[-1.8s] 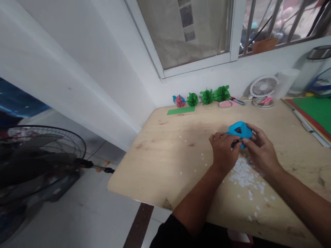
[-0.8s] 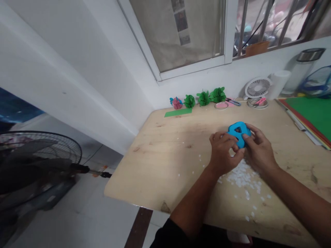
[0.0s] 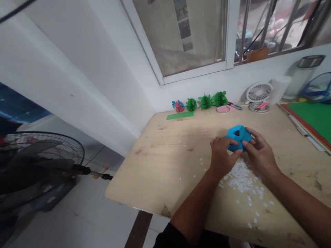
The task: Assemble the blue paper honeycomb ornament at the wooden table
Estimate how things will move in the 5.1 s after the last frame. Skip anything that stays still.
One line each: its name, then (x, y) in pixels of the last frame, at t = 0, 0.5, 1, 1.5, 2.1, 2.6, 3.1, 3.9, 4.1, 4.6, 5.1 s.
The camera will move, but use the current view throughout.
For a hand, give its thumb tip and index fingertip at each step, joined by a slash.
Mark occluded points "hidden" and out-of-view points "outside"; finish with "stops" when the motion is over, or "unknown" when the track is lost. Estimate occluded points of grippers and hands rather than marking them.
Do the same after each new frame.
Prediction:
left hand: (240, 151)/(238, 147) (239, 146)/(236, 146) (243, 149)/(239, 148) (238, 145)/(236, 147) (238, 146)/(236, 149) (239, 146)/(235, 148) (238, 147)/(237, 144) (238, 148)/(240, 146) (238, 147)/(239, 150) (227, 145)/(230, 142) (229, 147)/(237, 142)

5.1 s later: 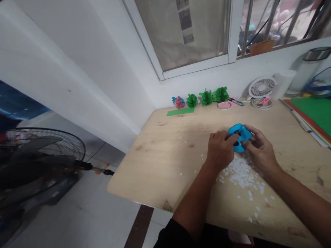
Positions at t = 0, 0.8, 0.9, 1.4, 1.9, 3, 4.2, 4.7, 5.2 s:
blue paper honeycomb ornament: (240, 136) (235, 141) (236, 141) (235, 142) (236, 142) (234, 143) (235, 141) (241, 134) (242, 133)
left hand: (231, 143)/(238, 138) (229, 137)/(230, 136) (228, 136)/(230, 137) (231, 135)/(231, 137) (232, 135)/(230, 138) (228, 136)/(229, 139) (228, 137)/(229, 138) (239, 147)/(239, 151) (242, 144)/(240, 145)
right hand: (238, 141)/(243, 128) (233, 144)/(237, 131) (233, 144)/(236, 131) (232, 146)/(234, 133) (231, 147)/(232, 134) (231, 147)/(231, 134) (233, 146)/(232, 133) (239, 140)/(243, 127) (240, 138)/(246, 126)

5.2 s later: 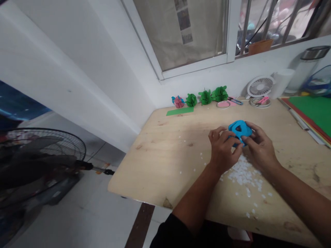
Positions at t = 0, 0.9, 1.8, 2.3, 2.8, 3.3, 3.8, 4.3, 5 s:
right hand: (239, 136)/(245, 125) (237, 136)/(239, 126) (236, 136)/(238, 127) (240, 134)/(243, 125) (242, 133)/(247, 124) stops

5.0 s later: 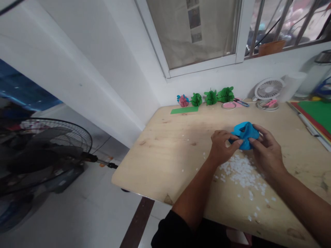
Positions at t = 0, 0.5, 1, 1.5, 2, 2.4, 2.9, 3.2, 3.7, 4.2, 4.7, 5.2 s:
left hand: (243, 142)/(240, 143) (246, 146)/(241, 146) (245, 144)/(241, 145) (242, 141)/(235, 140) (240, 140)/(234, 140) (236, 138)/(236, 138) (242, 141)/(241, 139) (238, 139)/(238, 138) (229, 135)/(233, 133) (243, 141)/(243, 141) stops
right hand: (246, 138)/(253, 127) (244, 137)/(251, 128) (244, 137)/(251, 128) (242, 139)/(249, 129) (240, 141)/(247, 130) (240, 141)/(247, 130) (241, 140)/(247, 129) (241, 141)/(247, 129) (241, 139)/(249, 129) (244, 138)/(251, 128) stops

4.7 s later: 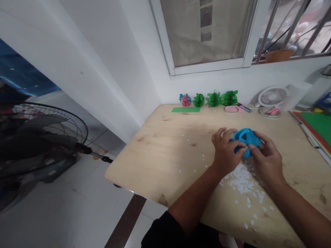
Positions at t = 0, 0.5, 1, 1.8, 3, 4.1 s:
left hand: (244, 148)/(245, 147) (245, 148)/(244, 147) (244, 149)/(243, 148) (245, 149)/(244, 149) (246, 149)/(243, 149) (234, 144)/(235, 137)

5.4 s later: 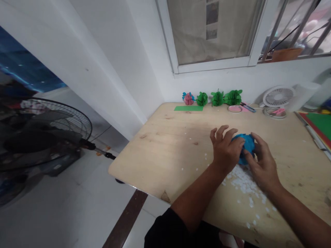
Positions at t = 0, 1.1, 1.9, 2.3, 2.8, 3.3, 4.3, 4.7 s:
blue paper honeycomb ornament: (245, 147) (246, 148) (253, 143) (254, 143) (250, 146) (251, 144) (255, 140) (252, 139)
left hand: (240, 141)/(243, 142) (241, 140)/(241, 144) (251, 153)/(250, 157) (248, 149)/(250, 155) (229, 135)/(232, 137) (226, 133)/(226, 139) (261, 151)/(258, 143) (252, 154)/(251, 143)
right hand: (242, 150)/(249, 135) (243, 151)/(246, 135) (251, 142)/(260, 131) (254, 142)/(263, 130) (260, 141)/(258, 130) (256, 141)/(261, 130) stops

